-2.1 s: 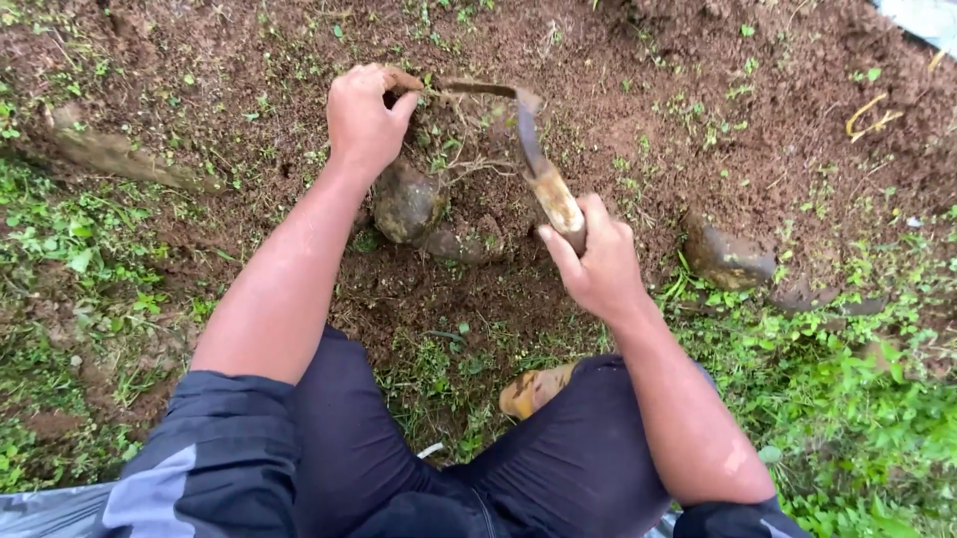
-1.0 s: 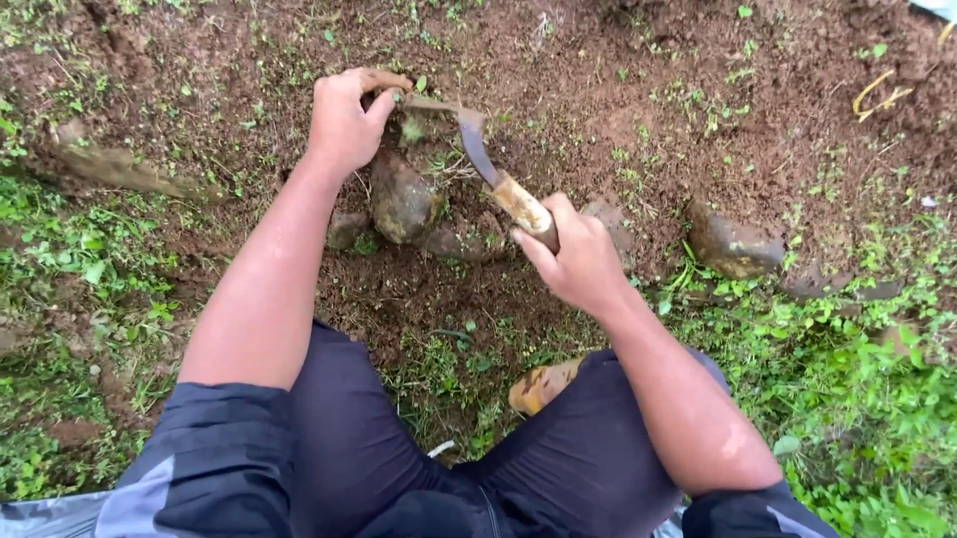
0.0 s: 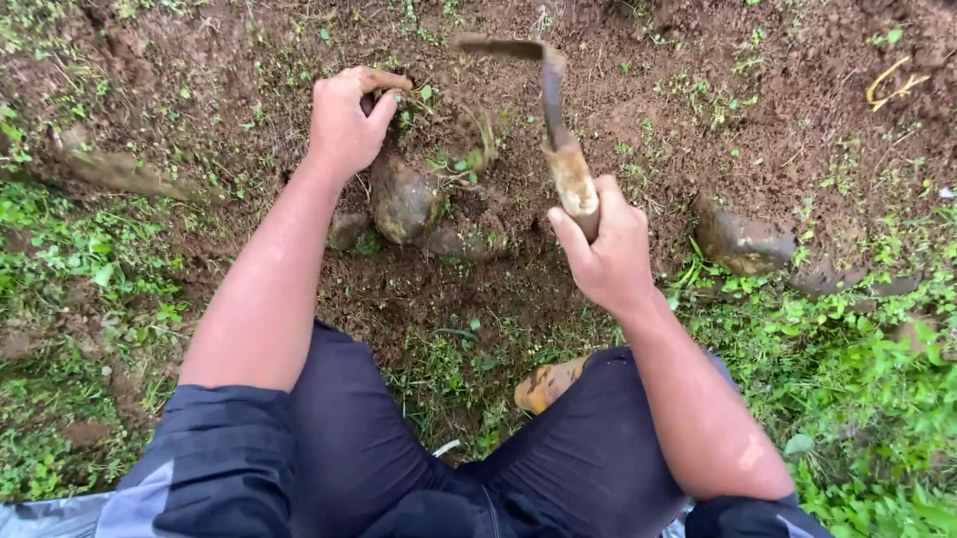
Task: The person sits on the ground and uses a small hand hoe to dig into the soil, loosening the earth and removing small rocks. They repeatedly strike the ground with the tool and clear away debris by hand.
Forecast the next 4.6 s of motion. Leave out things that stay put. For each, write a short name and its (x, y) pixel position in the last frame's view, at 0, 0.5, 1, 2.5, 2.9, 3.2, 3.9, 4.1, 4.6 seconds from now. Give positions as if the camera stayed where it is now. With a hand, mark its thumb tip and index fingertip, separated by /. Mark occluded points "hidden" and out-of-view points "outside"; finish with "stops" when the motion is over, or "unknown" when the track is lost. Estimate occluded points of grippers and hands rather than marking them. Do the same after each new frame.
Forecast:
small hand hoe with wooden handle: (559, 142) (578, 131) (591, 130) (594, 148) (539, 207) (567, 188) (539, 213) (553, 192) (527, 219)
uprooted weed clump with stringy roots: (474, 152) (476, 185) (476, 185) (476, 185) (462, 214) (466, 229) (466, 244) (466, 246) (431, 282)
left hand: (390, 89)/(409, 85) (435, 109)/(421, 98) (443, 154)/(440, 114) (453, 170)/(450, 148) (425, 147)/(440, 140) (421, 142)/(433, 144) (432, 160)/(424, 132) stops
right hand: (553, 208)/(567, 205) (575, 203)/(583, 201) (583, 200)/(596, 210) (598, 221)/(606, 212) (577, 259)/(593, 262) (594, 248)/(614, 250) (581, 263)/(599, 266) (580, 252)/(599, 259) (568, 272)/(585, 276)

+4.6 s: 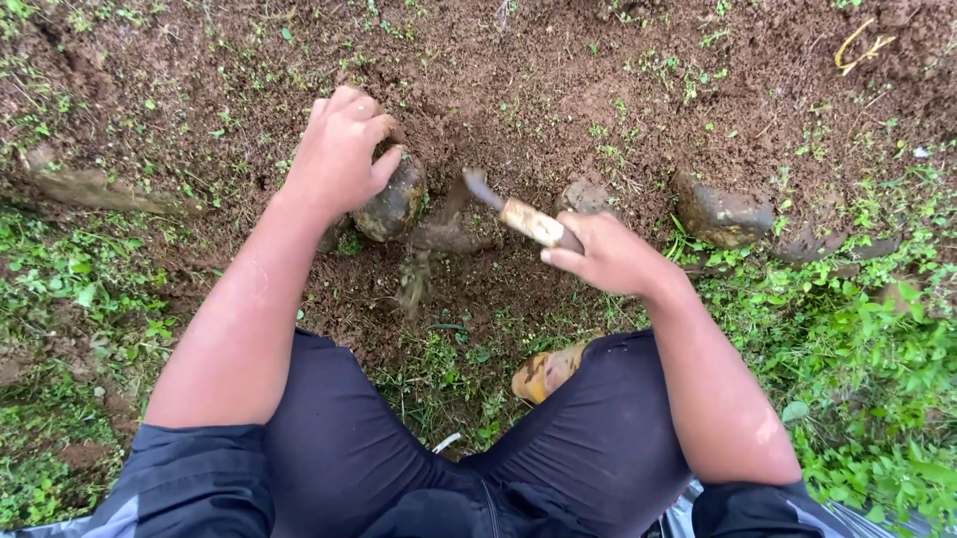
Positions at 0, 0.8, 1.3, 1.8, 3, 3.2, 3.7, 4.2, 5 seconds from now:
small hand hoe with wooden handle: (505, 209) (663, 97) (730, 86) (637, 93) (564, 154) (553, 148) (511, 116) (303, 68) (79, 25)
left hand: (401, 153)/(394, 132) (294, 89)/(278, 66) (370, 156)/(345, 93) (351, 136)/(346, 107) (201, 251)/(204, 243) (151, 245)/(145, 241) (221, 240)/(209, 246) (165, 168)/(93, 159) (182, 174)/(115, 159)
right hand: (549, 259)/(567, 262) (639, 172)/(629, 188) (691, 161)/(681, 172) (620, 174)/(619, 180) (563, 234)/(567, 232) (557, 226)/(556, 226) (518, 192)/(516, 191) (339, 157)/(326, 175) (110, 98)/(119, 124)

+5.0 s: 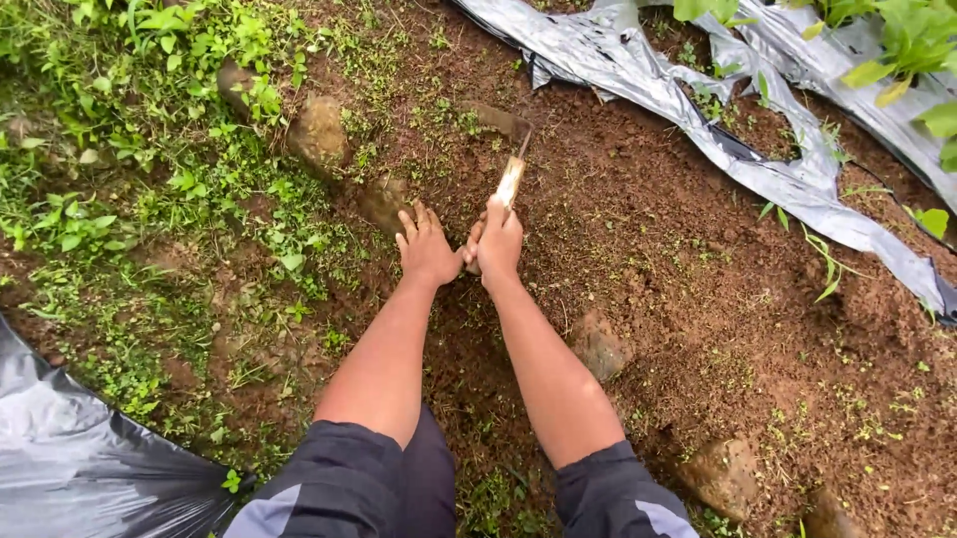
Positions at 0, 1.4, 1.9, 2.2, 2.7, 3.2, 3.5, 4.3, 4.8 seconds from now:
small hand hoe with wooden handle: (517, 160) (497, 170) (470, 176) (487, 142) (496, 182) (499, 204) (492, 182) (490, 204) (482, 213)
left hand: (464, 248)/(430, 212) (459, 245)/(431, 217) (456, 248)/(432, 225) (459, 246)/(432, 225) (458, 246)/(431, 225) (410, 210)/(411, 202) (403, 201)/(395, 193) (394, 195)/(389, 193) (391, 199)/(391, 198)
right hand: (494, 197)/(481, 211) (486, 210)/(472, 227) (467, 215)/(461, 236) (481, 194)/(471, 214) (483, 226)/(471, 244) (488, 240)/(475, 257) (479, 228)/(468, 243) (480, 250)/(482, 263) (473, 255)/(476, 270)

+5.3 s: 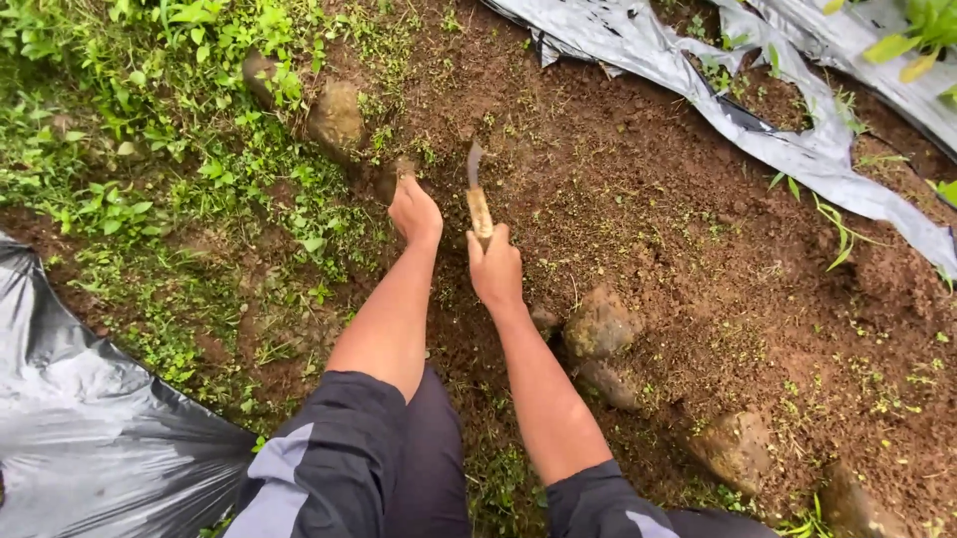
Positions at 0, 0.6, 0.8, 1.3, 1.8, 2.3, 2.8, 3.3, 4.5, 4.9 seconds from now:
small hand hoe with wooden handle: (474, 188) (489, 178) (506, 194) (665, 248) (698, 390) (671, 423) (672, 431) (664, 430) (654, 425) (648, 425)
left hand: (404, 182)/(412, 185) (402, 185)/(416, 181) (403, 184)/(417, 180) (461, 173)/(444, 144) (451, 166)/(452, 157) (448, 159)/(453, 155) (475, 152)/(457, 147) (453, 152)/(451, 147) (470, 164)/(453, 152) (462, 165)/(458, 152)
right hand: (473, 229)/(481, 238) (483, 223)/(489, 236) (484, 227)/(493, 237) (625, 306)/(612, 328) (678, 436)/(675, 456) (664, 464)/(657, 454) (670, 474)/(681, 486) (666, 473)/(679, 487) (658, 468)/(673, 481) (652, 466)/(677, 481)

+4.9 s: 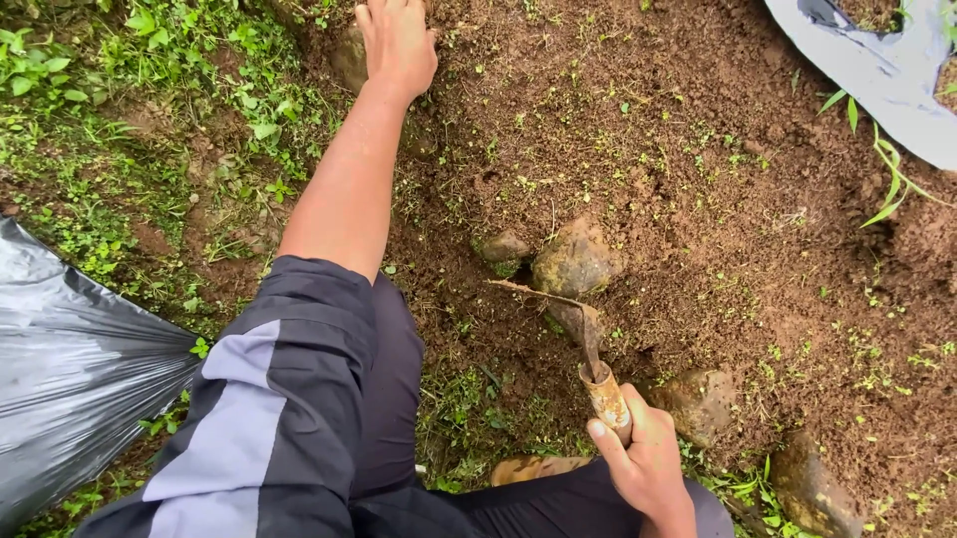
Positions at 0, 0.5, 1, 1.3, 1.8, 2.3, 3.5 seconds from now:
small hand hoe with wooden handle: (595, 372) (600, 371) (599, 371) (601, 373) (597, 370) (603, 377) (727, 338)
handful of muddy soil and weeds: hidden hidden hidden hidden (412, 8) (397, 11) (639, 240)
left hand: (431, 33)/(425, 12) (427, 26)/(420, 34) (455, 20)/outside (423, 36)/(427, 6) (423, 32)/(413, 14) (402, 20)/(378, 5) (628, 244)/(628, 235)
right hand: (589, 417)/(614, 433) (595, 417)/(614, 430) (595, 419)/(615, 431) (596, 420)/(615, 434) (594, 419)/(613, 434) (598, 423)/(618, 438) (671, 385)/(670, 393)

